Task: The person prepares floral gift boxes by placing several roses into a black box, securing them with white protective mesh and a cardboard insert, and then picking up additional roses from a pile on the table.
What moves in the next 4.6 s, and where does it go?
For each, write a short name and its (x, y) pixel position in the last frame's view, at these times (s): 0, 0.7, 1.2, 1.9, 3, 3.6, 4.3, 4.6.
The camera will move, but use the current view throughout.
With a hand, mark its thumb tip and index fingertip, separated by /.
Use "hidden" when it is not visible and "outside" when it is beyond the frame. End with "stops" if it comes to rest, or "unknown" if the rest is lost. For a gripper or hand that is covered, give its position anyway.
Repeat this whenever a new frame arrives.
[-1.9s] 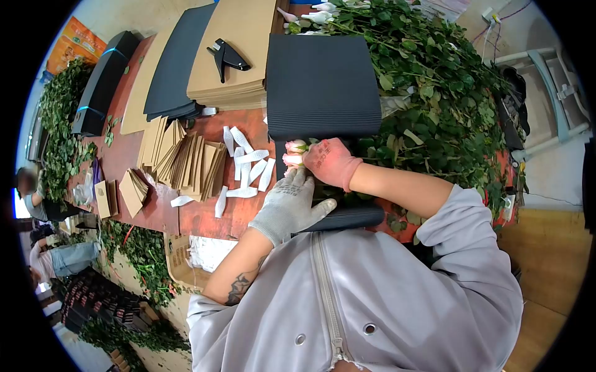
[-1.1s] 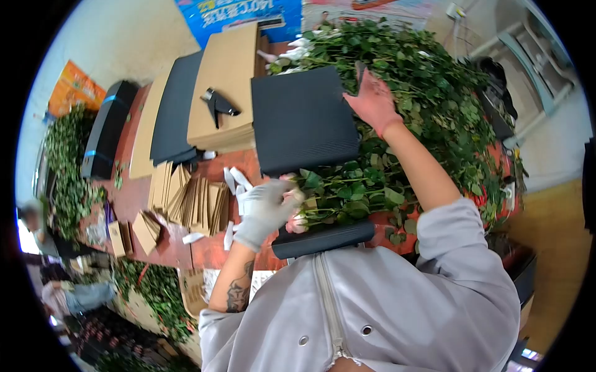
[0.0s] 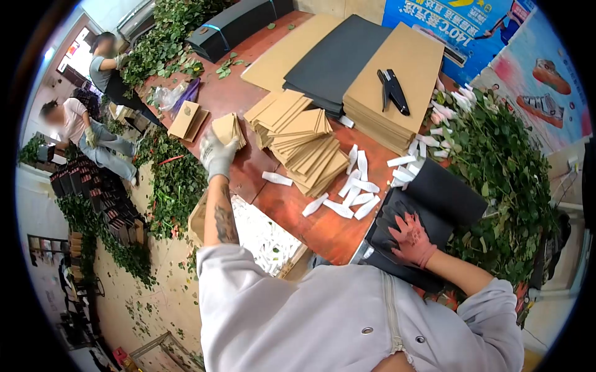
black corrugated wrapping sheet: (426, 219) (427, 223) (422, 239) (430, 217) (420, 230) (426, 231) (437, 236) (437, 236)
brown cardboard insert: (226, 130) (401, 215) (436, 236) (408, 226) stops
bunch of pink roses: hidden hidden hidden hidden (493, 122) (514, 123) (561, 182) (572, 208)
left hand: (234, 139)/(208, 125) (351, 201)/(381, 207) (406, 284)/(410, 262) (397, 264)/(396, 256) (395, 261)/(402, 254) (400, 263)/(406, 255) (567, 197)/(567, 184) (570, 231)/(574, 201)
right hand: (391, 252)/(390, 230) (390, 250)/(397, 219) (453, 246)/(444, 239) (419, 236)/(417, 240) (490, 129)/(494, 118) (518, 133)/(520, 125) (548, 195)/(563, 182) (566, 213)/(569, 208)

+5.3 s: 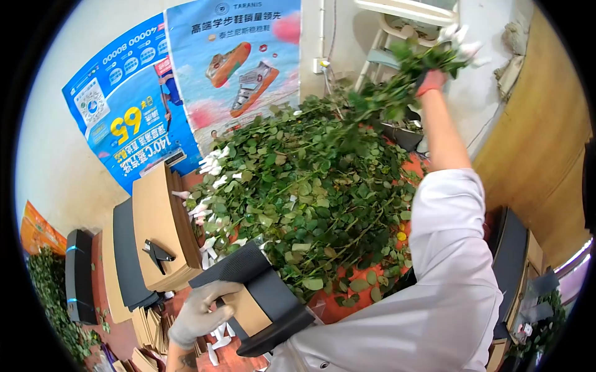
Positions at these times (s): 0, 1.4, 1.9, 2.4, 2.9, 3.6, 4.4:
black corrugated wrapping sheet: (261, 293) (259, 297) (246, 294) (239, 290) stops
bunch of pink roses: (414, 76) (268, 254) (284, 288) (252, 301) (258, 300) (270, 295) (268, 294)
left hand: (234, 307)/(237, 290) (268, 347)/(260, 330) (266, 346)/(258, 330) (234, 320)/(227, 307) (230, 317)/(229, 306) (235, 326)/(238, 328) (239, 316)/(231, 311)
right hand: (424, 68)/(428, 61) (283, 260)/(263, 247) (277, 290)/(264, 293) (263, 294)/(247, 282) (256, 274)/(245, 272) (271, 316)/(268, 313) (272, 321)/(265, 313)

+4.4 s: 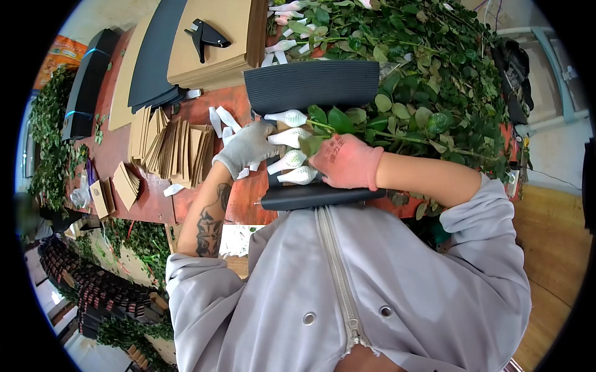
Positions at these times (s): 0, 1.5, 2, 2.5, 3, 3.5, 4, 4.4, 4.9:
bunch of pink roses: (345, 141) (343, 150) (341, 151) (334, 154) (341, 154) (344, 146) (348, 148) (342, 153) (340, 164)
white mesh bud sleeve: (289, 162) (289, 162) (289, 162) (291, 161) (235, 174) (235, 174) hidden hidden hidden
left hand: (284, 151)/(274, 140) (315, 207)/(308, 177) (311, 206)/(305, 180) (270, 167)/(271, 161) (324, 194)/(309, 170) (322, 191)/(309, 171) (269, 145)/(269, 142) (291, 171)/(279, 136) (317, 181)/(307, 153)
right hand: (328, 179)/(324, 163) (331, 181)/(325, 165) (333, 164)/(320, 152) (327, 159)/(313, 147) (329, 149)/(323, 134) (323, 156)/(318, 141) (325, 149)/(318, 138) (320, 150)/(312, 140) (342, 146)/(330, 127)

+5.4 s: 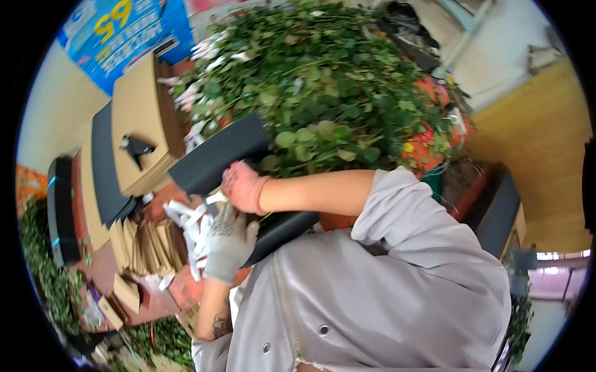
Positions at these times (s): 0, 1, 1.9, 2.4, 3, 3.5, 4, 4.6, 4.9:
bunch of pink roses: (270, 209) (280, 188) (272, 206) (272, 206) (270, 210) (273, 188) stops
white mesh bud sleeve: (217, 197) (226, 138) (219, 195) (217, 200) hidden hidden hidden hidden hidden
long-stemmed pink rose: (251, 184) (301, 99) (256, 181) (255, 185) (255, 190) hidden hidden hidden hidden
rose with white mesh sleeve: hidden hidden hidden hidden hidden (241, 107) outside hidden hidden
rose with white mesh sleeve: hidden hidden hidden hidden (264, 52) (264, 52) (264, 52) (265, 51) (283, 24)
left hand: (254, 226)/(243, 212) (251, 222)/(237, 212) (215, 217)/(208, 205) (200, 214)/(199, 209) (236, 211)/(224, 190) (242, 208)/(229, 195) (238, 208)/(224, 191) stops
right hand: (234, 192)/(234, 187) (305, 104)/(258, 99) (250, 189)/(240, 185) (249, 188)/(236, 184) (247, 190)/(236, 185) (232, 111)/(236, 109) outside (265, 54)/(256, 44) (281, 28)/(281, 26)

